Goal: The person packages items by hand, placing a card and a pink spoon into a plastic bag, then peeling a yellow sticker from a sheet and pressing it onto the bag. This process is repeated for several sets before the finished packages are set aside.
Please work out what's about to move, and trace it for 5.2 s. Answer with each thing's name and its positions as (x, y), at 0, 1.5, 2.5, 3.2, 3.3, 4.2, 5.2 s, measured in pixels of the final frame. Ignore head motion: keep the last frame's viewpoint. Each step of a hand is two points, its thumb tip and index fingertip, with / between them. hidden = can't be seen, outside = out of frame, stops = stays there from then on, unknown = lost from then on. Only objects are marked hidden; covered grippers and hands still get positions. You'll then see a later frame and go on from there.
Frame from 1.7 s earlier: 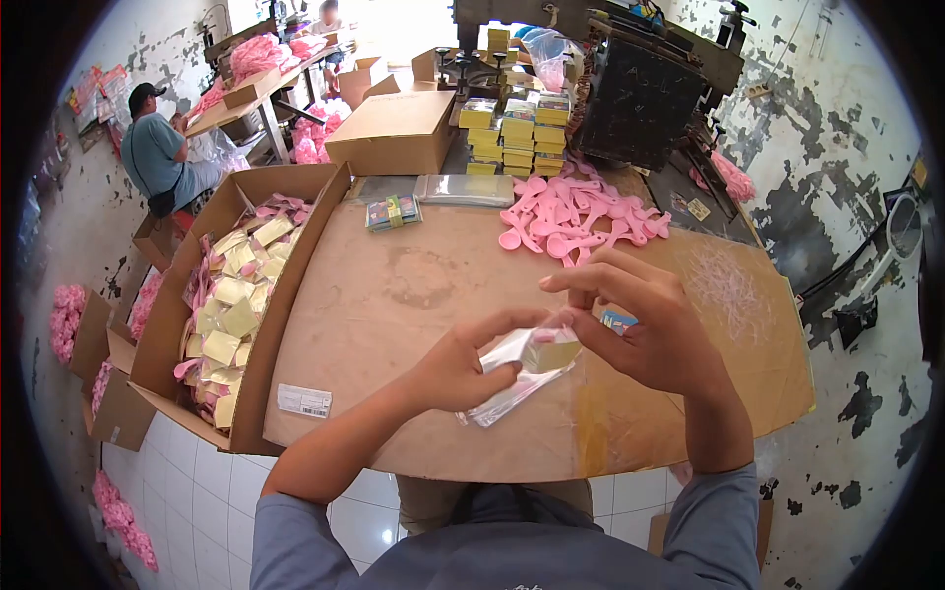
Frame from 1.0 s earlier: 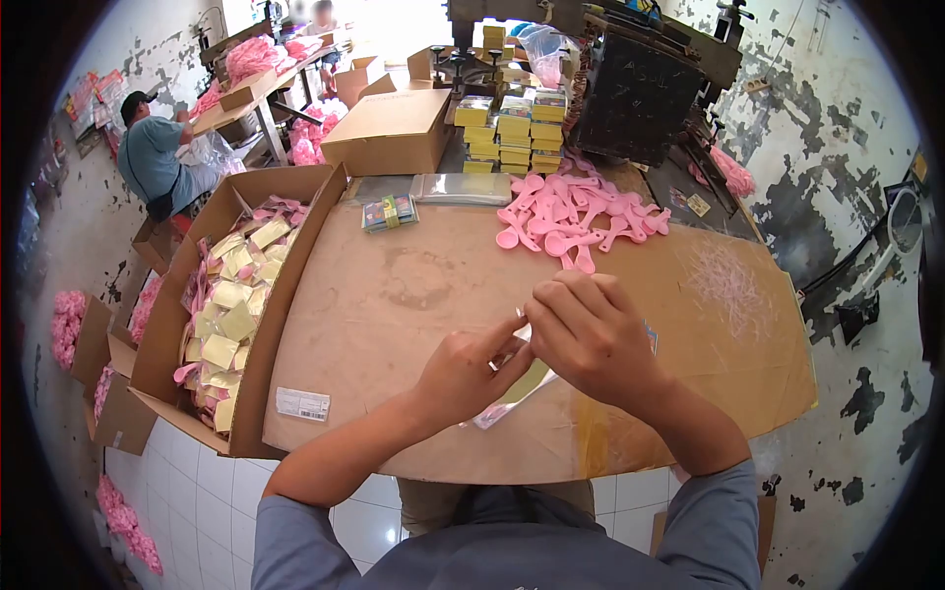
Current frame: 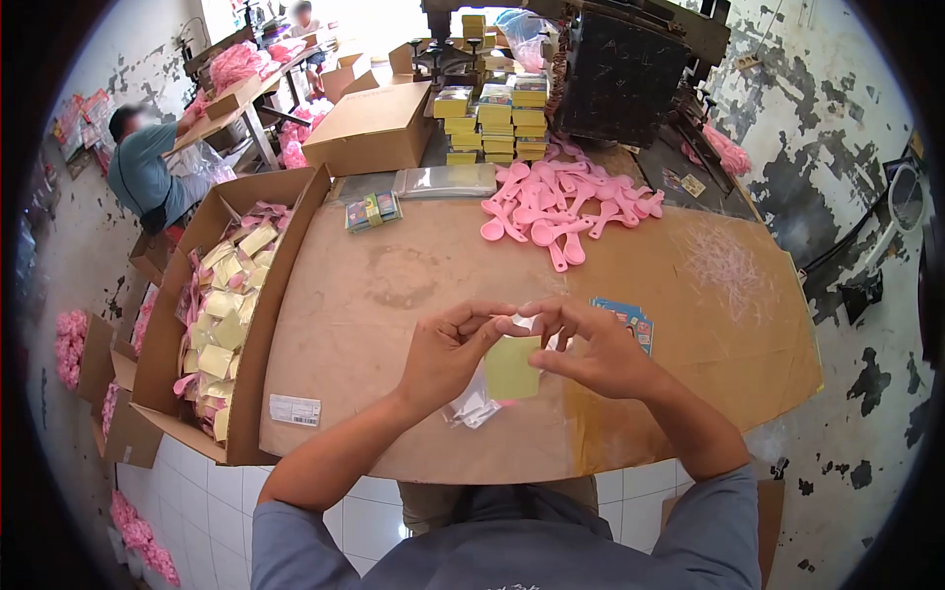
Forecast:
clear bag packed with yellow-backed card and spoon: (511, 364) (524, 337) hidden hidden hidden hidden hidden
blue picture card with yellow back: (629, 322) (629, 322) (628, 326) (543, 360) (537, 356) (565, 313) (501, 365)
clear plastic bag: hidden (484, 387) (484, 387) (508, 359) (509, 355) (515, 324) (507, 359)
left hand: (502, 320)/(512, 309) (499, 316)/(510, 298) (505, 341)/(497, 329) (504, 334)/(502, 320) (502, 331)/(502, 321) (506, 330)/(504, 296) (512, 338)/(519, 308)
right hand: (535, 355)/(525, 320) (549, 340)/(536, 317) (634, 313)/(636, 306) (562, 365)/(559, 353) (557, 363)/(553, 351) (582, 323)/(582, 288) (583, 242)/(577, 227)

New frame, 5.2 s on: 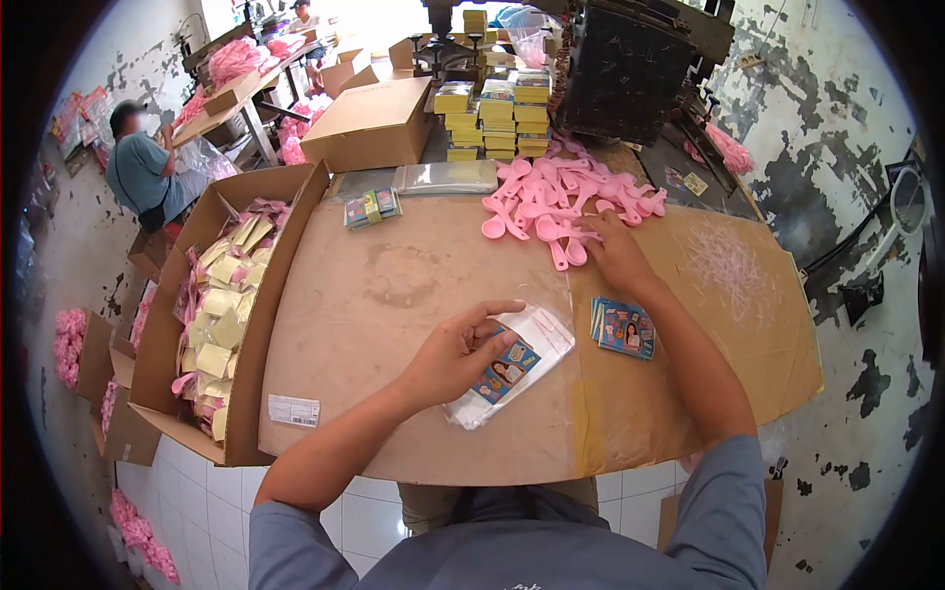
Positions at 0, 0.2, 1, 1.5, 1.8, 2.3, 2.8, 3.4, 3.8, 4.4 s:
blue picture card with yellow back: (503, 369) (499, 362) (498, 382) (505, 386) (527, 366) (509, 394) (513, 408) (511, 407) (514, 383) (524, 372)
clear plastic bag: (509, 361) (504, 351) (501, 374) (500, 378) (516, 366) (497, 388) (508, 400) (512, 399) (509, 373) (526, 365)
pink plastic spoon: (561, 229) (587, 232) (514, 358) (518, 372) (534, 352) hidden hidden hidden hidden hidden
left hand: (514, 339)/(521, 308) (512, 333)/(520, 303) (518, 340)/(528, 330) (515, 346)/(533, 329) (519, 374)/(536, 326) (505, 349)/(511, 302) (514, 363)/(532, 311) (516, 369)/(531, 319) (503, 333)/(511, 288) (501, 324)/(512, 291)
right hand: (585, 241)/(580, 225) (608, 240)/(603, 226) (546, 330)/(531, 272) (536, 359)/(533, 348) (549, 333)/(562, 319) (531, 326)/(531, 302) (584, 273)/(589, 252) (556, 314)/(553, 297) (735, 273)/(738, 251) (539, 362)/(532, 317)

